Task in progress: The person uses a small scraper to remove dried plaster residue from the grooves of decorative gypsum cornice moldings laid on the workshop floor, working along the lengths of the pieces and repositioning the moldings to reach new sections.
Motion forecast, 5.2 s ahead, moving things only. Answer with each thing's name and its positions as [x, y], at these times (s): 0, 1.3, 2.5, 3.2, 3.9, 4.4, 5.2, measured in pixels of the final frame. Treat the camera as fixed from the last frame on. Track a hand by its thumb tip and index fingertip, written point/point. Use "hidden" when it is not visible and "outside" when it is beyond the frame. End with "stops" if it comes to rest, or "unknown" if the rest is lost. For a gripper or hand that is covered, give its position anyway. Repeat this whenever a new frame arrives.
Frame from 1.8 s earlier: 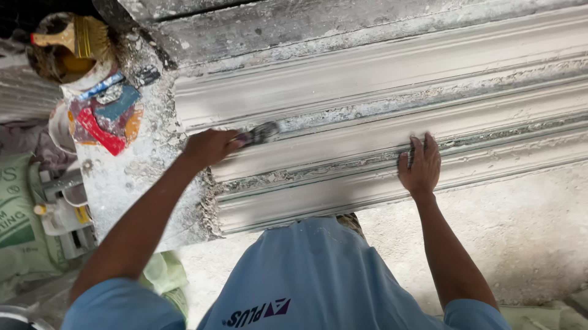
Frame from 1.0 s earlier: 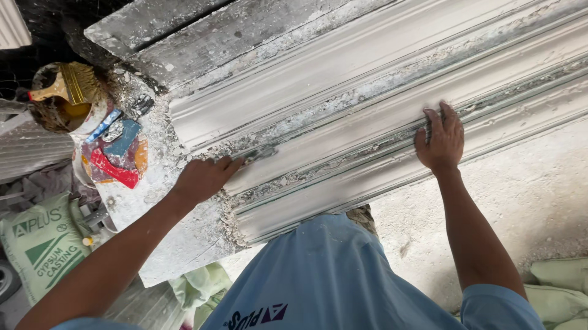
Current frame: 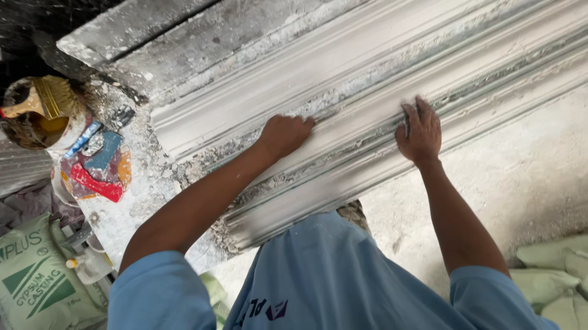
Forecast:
small metal scraper with purple handle: [315, 120] [306, 118] [324, 112] [332, 111] [353, 96] [364, 98] [345, 103]
left hand: [307, 130]/[308, 124] [304, 123]/[293, 128] [313, 125]/[317, 113] [315, 118]/[321, 114] [336, 103]/[337, 102] [343, 108]/[353, 101] [333, 114]/[334, 109]
right hand: [403, 125]/[405, 104] [402, 129]/[403, 108] [401, 133]/[400, 112] [399, 134]/[399, 110] stops

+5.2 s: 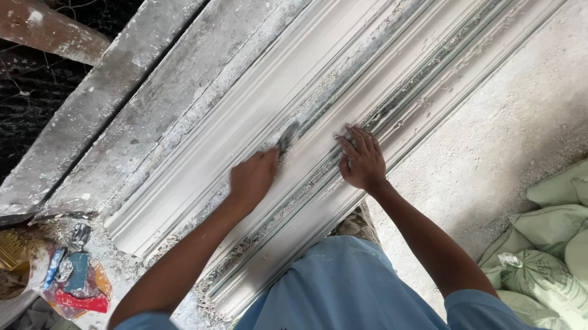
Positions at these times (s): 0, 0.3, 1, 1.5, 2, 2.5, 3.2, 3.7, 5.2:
small metal scraper with purple handle: [283, 145] [363, 61] [360, 79] [285, 136] [356, 64] outside [342, 76] outside outside
left hand: [274, 161]/[275, 153] [350, 80]/[352, 75] [343, 103]/[350, 86] [280, 147]/[275, 136] [355, 76]/[350, 72] outside/[428, 2] [338, 87]/[329, 86] [414, 4]/[406, 2] outside
right hand: [347, 155]/[338, 135] [341, 158]/[335, 139] [433, 52]/[434, 36] [436, 51]/[436, 35] [448, 37]/[449, 19] [451, 32]/[455, 11] [449, 33]/[453, 9] [455, 31]/[457, 12] outside

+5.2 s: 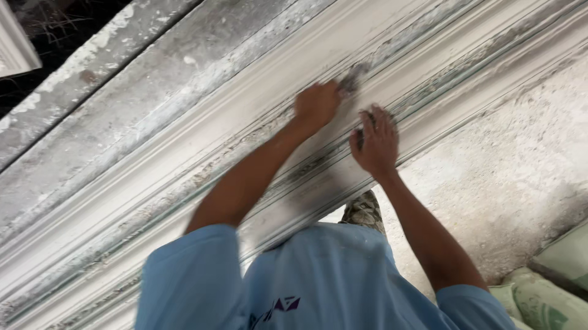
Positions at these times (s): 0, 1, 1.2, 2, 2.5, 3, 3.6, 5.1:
small metal scraper with purple handle: [345, 85] [367, 79] [314, 119] [294, 123] [467, 3] [408, 59] [396, 54] outside
left hand: [339, 92]/[334, 91] [350, 93]/[356, 87] [295, 137]/[307, 120] [288, 131]/[283, 121] [466, 12]/[455, 12] [404, 74]/[406, 63] [392, 63]/[384, 61] outside
right hand: [355, 132]/[362, 114] [433, 83]/[431, 64] [430, 85]/[431, 65] [427, 89]/[428, 68] [432, 94]/[430, 75] [538, 10]/outside [551, 8]/outside [541, 18]/outside

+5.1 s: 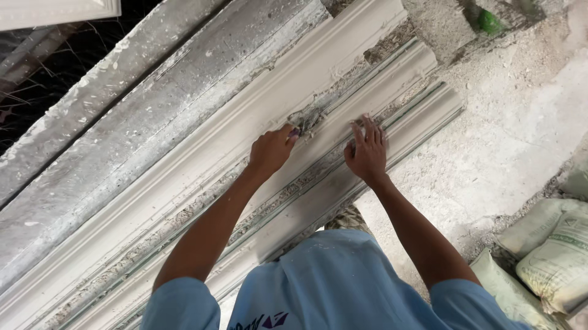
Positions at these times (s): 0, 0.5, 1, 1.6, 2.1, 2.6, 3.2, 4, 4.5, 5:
small metal scraper with purple handle: [300, 128] [309, 120] [329, 112] [313, 113] [365, 85] [338, 112] [421, 44] [418, 51] [220, 198] [231, 323]
left hand: [291, 141]/[287, 134] [301, 127]/[302, 120] [314, 124]/[323, 113] [307, 123]/[307, 115] [353, 94]/[359, 86] [323, 130]/[329, 116] [416, 57]/[412, 60] [408, 50]/[400, 46] [220, 213]/[219, 214] outside/[234, 328]
right hand: [352, 143]/[354, 124] [414, 89]/[424, 69] [410, 96]/[422, 73] [409, 95]/[422, 70] [411, 95]/[424, 71] [409, 97]/[422, 73] [410, 96]/[419, 72] [410, 92]/[420, 68] [401, 79]/[411, 55] [231, 258]/[239, 257]

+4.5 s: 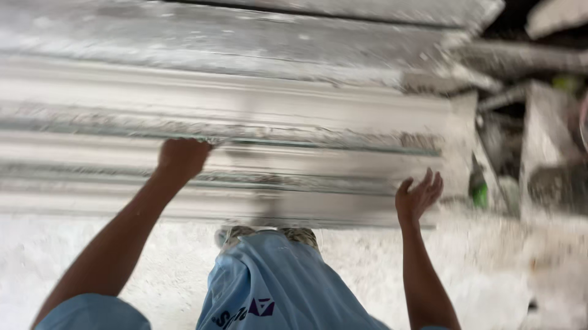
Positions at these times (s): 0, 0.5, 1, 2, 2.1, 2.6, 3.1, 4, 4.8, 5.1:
small metal scraper with purple handle: [215, 143] [123, 250] outside outside outside outside outside outside outside outside
left hand: [205, 153]/[202, 153] [127, 267]/[120, 256] [6, 267]/[16, 261] outside outside outside outside outside outside outside
right hand: [412, 176]/[431, 166] [177, 196]/[183, 201] [27, 277]/[10, 256] outside outside outside outside outside outside outside

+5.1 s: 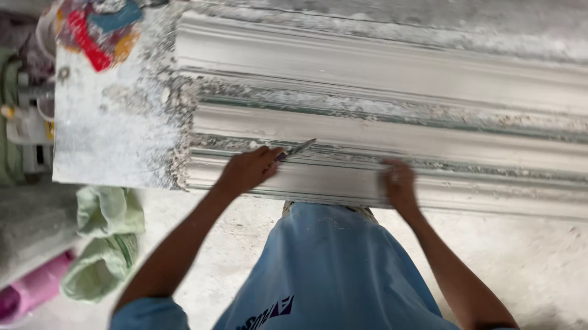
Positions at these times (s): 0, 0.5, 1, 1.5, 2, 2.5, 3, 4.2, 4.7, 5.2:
small metal scraper with purple handle: [290, 152] [321, 142] [328, 143] [334, 146] [366, 150] [394, 152] [395, 151] [432, 156] [472, 160] [531, 163]
left hand: [277, 164]/[280, 148] [303, 139]/[309, 132] [308, 142]/[325, 136] [321, 148]/[336, 140] [355, 148]/[360, 145] [383, 149]/[393, 148] [383, 148]/[392, 144] [421, 155]/[432, 148] [456, 159]/[468, 153] [517, 160]/[524, 159]
right hand: [384, 174]/[384, 164] [436, 167]/[454, 163] [447, 172]/[455, 167] [444, 174]/[453, 168] [445, 175]/[457, 167] [446, 175]/[460, 168] [441, 175]/[452, 171] [529, 181]/[545, 174] [527, 181]/[542, 175] [529, 182]/[547, 174]

